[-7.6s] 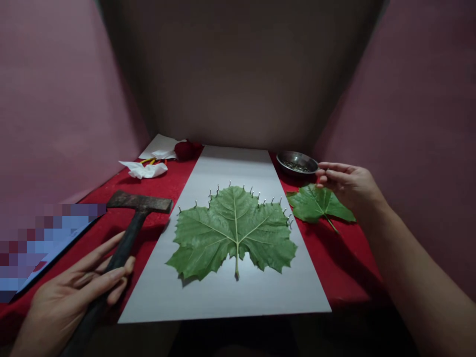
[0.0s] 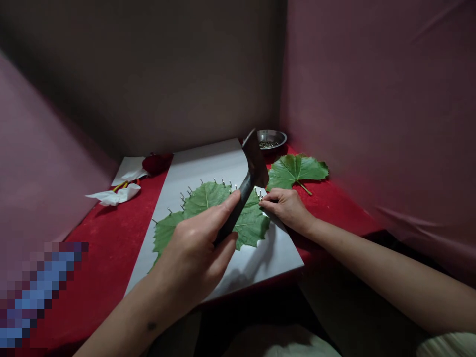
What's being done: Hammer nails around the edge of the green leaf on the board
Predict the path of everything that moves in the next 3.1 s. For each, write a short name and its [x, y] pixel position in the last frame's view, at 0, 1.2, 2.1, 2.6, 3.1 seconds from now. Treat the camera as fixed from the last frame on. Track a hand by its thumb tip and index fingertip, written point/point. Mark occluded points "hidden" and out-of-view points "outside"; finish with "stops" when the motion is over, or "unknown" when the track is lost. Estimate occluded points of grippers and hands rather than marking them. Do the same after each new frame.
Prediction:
hammer with black handle: [242, 195] [244, 191] [244, 208] [192, 223] [133, 239]
left hand: [232, 232]/[244, 195] [236, 229]/[246, 187] [235, 242]/[247, 206] unknown

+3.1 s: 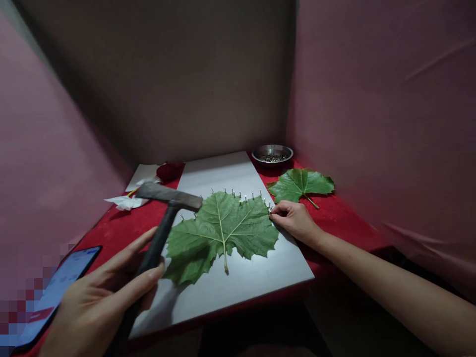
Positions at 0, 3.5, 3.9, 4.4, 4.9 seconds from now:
hammer with black handle: [158, 241] [124, 269] stops
small metal nail: hidden [290, 179] [277, 206] [273, 214] [270, 215]
left hand: [165, 261]/[157, 230] [136, 285]/[120, 261] [139, 281]/[122, 259] stops
right hand: [273, 215]/[272, 218] [296, 178]/[292, 175] [281, 208]/[278, 209] [277, 213]/[278, 212] [276, 216]/[274, 216]

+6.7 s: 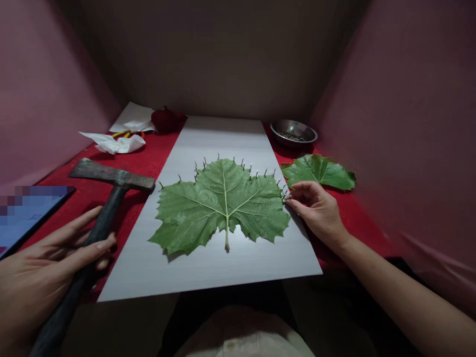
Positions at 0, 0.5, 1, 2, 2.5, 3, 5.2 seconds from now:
hammer with black handle: hidden hidden [205, 186] [285, 195] [291, 188] [297, 195] [141, 218]
small metal nail: [285, 199] [286, 198] [290, 197] [292, 198] [293, 197] [294, 199] [285, 198]

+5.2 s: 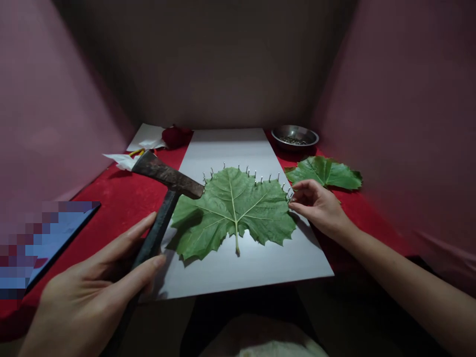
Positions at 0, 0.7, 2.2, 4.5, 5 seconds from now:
hammer with black handle: [160, 226] [225, 226] [224, 236] hidden hidden
small metal nail: hidden hidden hidden [320, 129] [335, 183]
left hand: [159, 255]/[151, 219] [227, 256]/[219, 219] [229, 260]/[224, 221] unknown
right hand: [290, 203]/[294, 190] [294, 202]/[290, 194] [297, 203]/[296, 198] [321, 126]/[325, 121] [343, 188]/[335, 179]

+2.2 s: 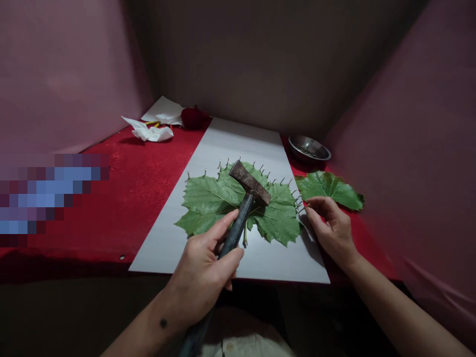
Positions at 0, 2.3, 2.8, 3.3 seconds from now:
small metal nail: hidden [340, 147] [348, 199] [345, 219]
right hand: [307, 210]/[306, 205] [343, 144]/[347, 141] [354, 205]/[348, 195] [350, 230]/[345, 216]

